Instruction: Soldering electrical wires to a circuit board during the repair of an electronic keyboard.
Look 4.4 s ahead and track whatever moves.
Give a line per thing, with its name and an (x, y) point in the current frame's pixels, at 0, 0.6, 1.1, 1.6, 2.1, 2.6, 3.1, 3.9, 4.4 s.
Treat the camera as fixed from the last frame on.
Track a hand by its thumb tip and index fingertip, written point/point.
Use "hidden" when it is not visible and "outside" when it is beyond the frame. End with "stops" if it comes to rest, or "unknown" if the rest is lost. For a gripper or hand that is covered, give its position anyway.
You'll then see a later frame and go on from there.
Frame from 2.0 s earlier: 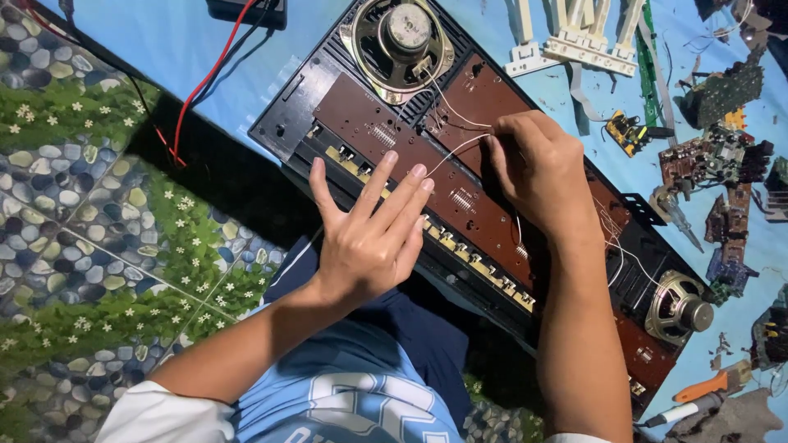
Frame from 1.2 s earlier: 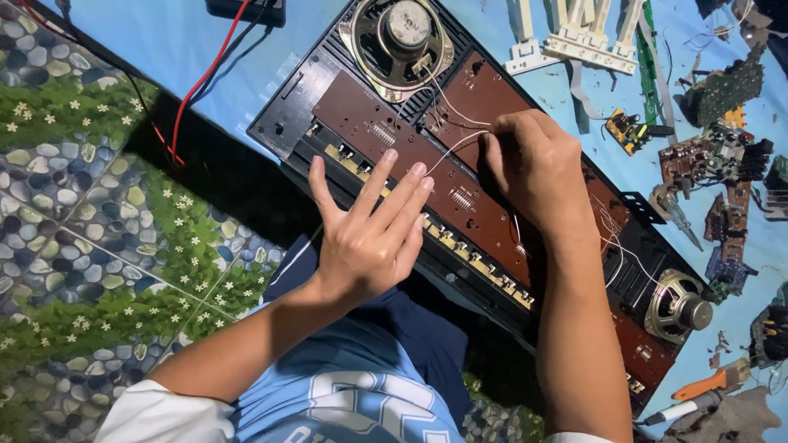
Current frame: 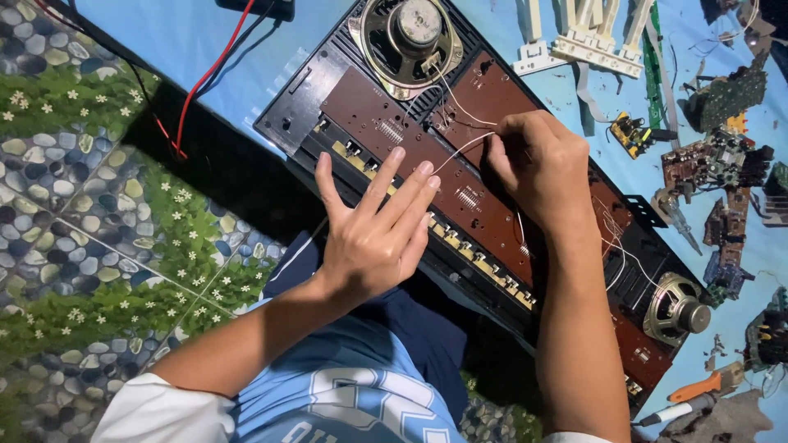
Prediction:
short thin white wire: (461, 149) (461, 149) (460, 151) (463, 155) (465, 155) (462, 154) (457, 155) (463, 170) (488, 174)
left hand: (426, 209)/(440, 177) (425, 209)/(441, 176) (427, 209)/(443, 177) (429, 208)/(443, 178) (431, 208)/(442, 178) (429, 209)/(443, 178) (405, 237)/(427, 213) (457, 211)/(438, 142) (479, 171)/(495, 157)
right hand: (500, 134)/(502, 133) (500, 133)/(501, 132) (492, 136)/(493, 131) (494, 140)/(492, 134) (499, 144)/(497, 137) (505, 156)/(496, 140) (517, 145)/(504, 136) (503, 161)/(502, 150) (502, 163)/(504, 157)

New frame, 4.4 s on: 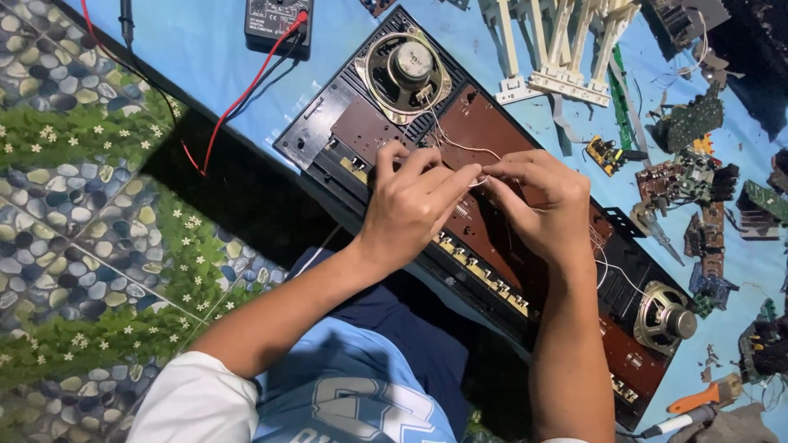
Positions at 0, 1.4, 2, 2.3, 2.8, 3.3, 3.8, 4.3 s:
short thin white wire: (474, 183) (465, 173) (462, 175) (463, 174) (464, 169) (458, 176) (458, 180) (460, 183)
left hand: (466, 180)/(480, 167) (439, 172)/(454, 155) (441, 174)/(454, 158) (449, 176)/(458, 158) (445, 185)/(450, 166) (433, 208)/(427, 185) (424, 206)/(427, 188) (422, 206)/(429, 188)
right hand: (486, 175)/(487, 168) (545, 166)/(544, 163) (487, 173)/(485, 171) (488, 172)/(487, 169) (503, 175)/(500, 165) (505, 179)/(498, 171) (503, 184)/(496, 175) (502, 185)/(499, 177)

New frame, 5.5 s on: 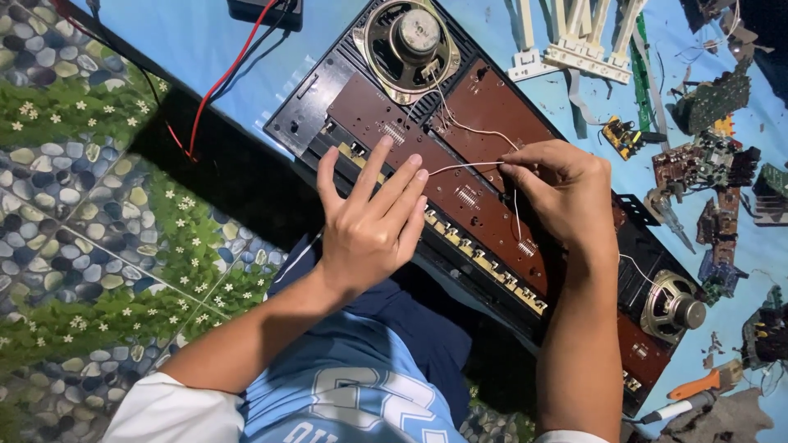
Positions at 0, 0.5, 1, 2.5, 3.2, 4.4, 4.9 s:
short thin white wire: (464, 165) (455, 156) (451, 151) (438, 145) stops
right hand: (507, 169)/(505, 158) (494, 150)/(490, 139) (492, 138)/(487, 132) (461, 133)/(452, 115) (447, 121)/(445, 110) (464, 116)/(464, 113) (454, 131)/(451, 114)

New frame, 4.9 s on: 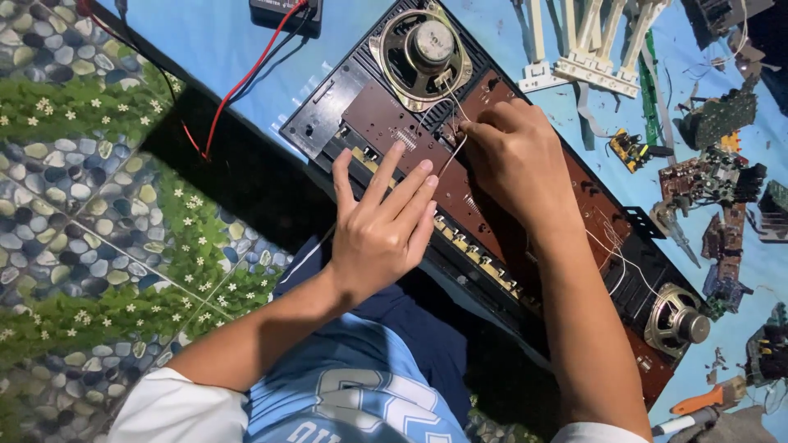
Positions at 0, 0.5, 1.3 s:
left hand: (431, 204)/(434, 179) (433, 199)/(438, 182) (391, 256)/(404, 241)
right hand: (465, 140)/(463, 123) (462, 132)/(470, 127) (498, 157)/(491, 128)

